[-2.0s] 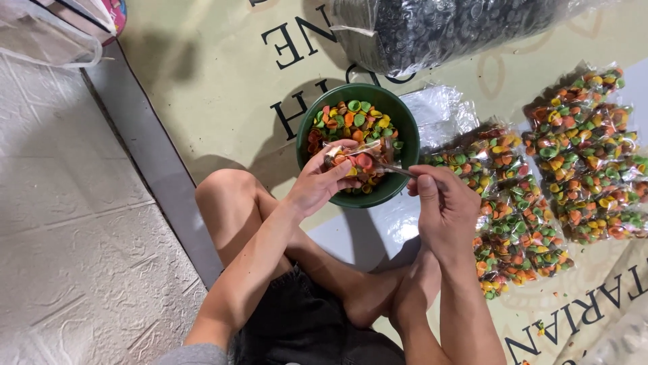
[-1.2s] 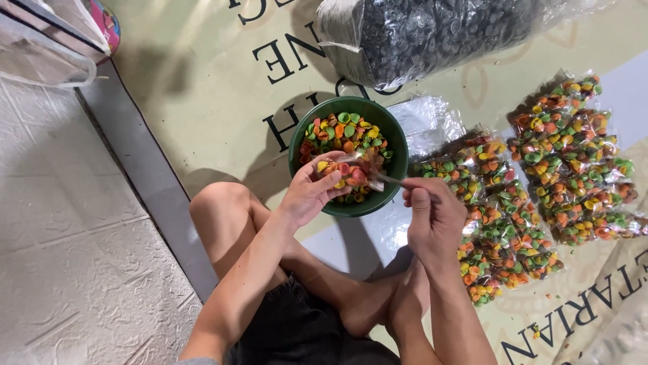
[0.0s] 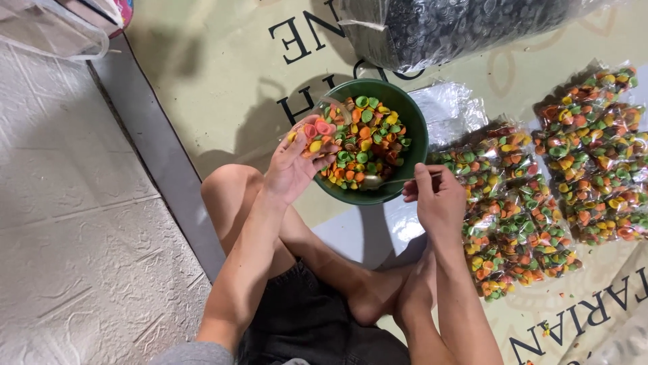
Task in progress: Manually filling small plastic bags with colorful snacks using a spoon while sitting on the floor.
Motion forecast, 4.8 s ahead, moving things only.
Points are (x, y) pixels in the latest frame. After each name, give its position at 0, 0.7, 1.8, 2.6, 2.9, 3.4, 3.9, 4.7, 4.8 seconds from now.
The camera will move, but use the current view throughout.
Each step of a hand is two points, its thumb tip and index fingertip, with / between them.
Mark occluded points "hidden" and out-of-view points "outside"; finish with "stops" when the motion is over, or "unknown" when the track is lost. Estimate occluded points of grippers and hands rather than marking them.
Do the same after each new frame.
metal spoon: (398, 180) (397, 171) (436, 175) (408, 172) (414, 165) (418, 177) (416, 182) (395, 169) (397, 169)
small clear bag of colorful snacks: (318, 133) (328, 138) (355, 163) (351, 162) (355, 162) (353, 166) (349, 164) (316, 142) (317, 142)
left hand: (301, 133)/(316, 117) (307, 135)/(327, 121) (343, 164)/(358, 143) (344, 165)/(356, 144) (345, 166)/(358, 144) (347, 167)/(361, 149) (361, 181)/(358, 145) (304, 140)/(311, 128) (307, 140)/(314, 126)
right hand: (420, 165)/(415, 176) (424, 169)/(413, 171) (476, 187)/(462, 181) (442, 204)/(431, 191) (449, 206)/(439, 190) (462, 187)/(444, 185) (465, 186)/(443, 186) (408, 188)/(401, 176) (410, 187)/(404, 176)

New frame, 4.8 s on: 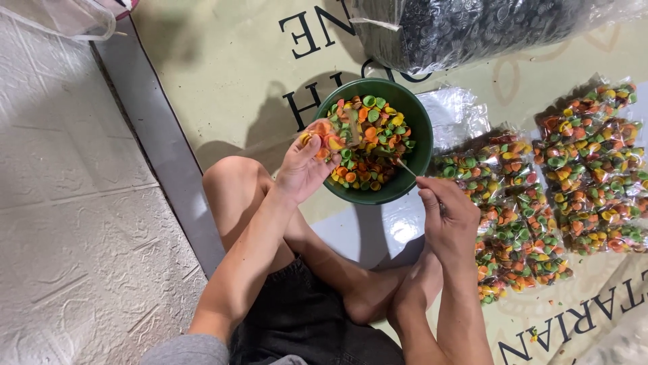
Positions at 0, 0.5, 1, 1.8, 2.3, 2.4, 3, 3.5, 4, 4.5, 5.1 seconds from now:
metal spoon: (406, 168) (389, 179) (386, 186) stops
small clear bag of colorful snacks: (328, 137) (325, 137) (334, 138) (409, 217) (417, 226) (419, 228) (455, 236) (479, 253) (489, 298) (501, 287) (499, 280)
left hand: (318, 134)/(326, 120) (310, 130)/(318, 118) (326, 138)/(332, 119) (417, 207)/(416, 194) (425, 205)/(437, 201) (423, 206)/(435, 201) (443, 209)/(450, 212) (481, 239)/(472, 230) (487, 284)/(488, 277) (490, 291)/(487, 286) (482, 288)/(469, 271)
right hand: (422, 188)/(416, 176) (387, 193)/(384, 184) (394, 207)/(409, 176) (422, 204)/(419, 200) (436, 211)/(431, 203) (441, 210)/(437, 202) (479, 225)/(478, 222) (498, 261)/(490, 256) (497, 311)/(512, 284) (508, 302)/(506, 297) (506, 277)/(500, 274)

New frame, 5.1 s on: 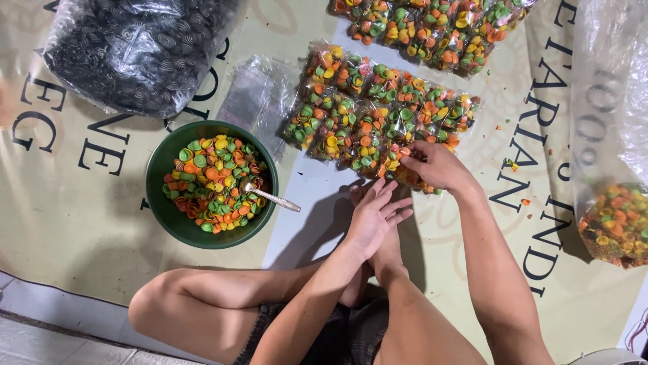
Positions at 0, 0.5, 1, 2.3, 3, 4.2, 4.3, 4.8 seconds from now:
small clear bag of colorful snacks: (407, 165) (403, 165) (377, 165) hidden hidden hidden hidden hidden
small empty clear plastic bag: hidden hidden hidden (232, 99) (233, 100) (190, 207) stops
left hand: (387, 192)/(382, 181) (387, 194)/(382, 182) (335, 225)/(347, 205) (283, 249)/(290, 229) (286, 247)/(290, 229) (181, 220)/(175, 202) (190, 223)/(181, 206) (176, 228)/(186, 217)
right hand: (404, 161)/(406, 159) (396, 162)/(406, 150) (375, 148)/(380, 134) (250, 79)/(248, 75) (246, 82)/(247, 83) (182, 198)/(175, 203) (180, 200)/(174, 201) (185, 220)/(177, 172)

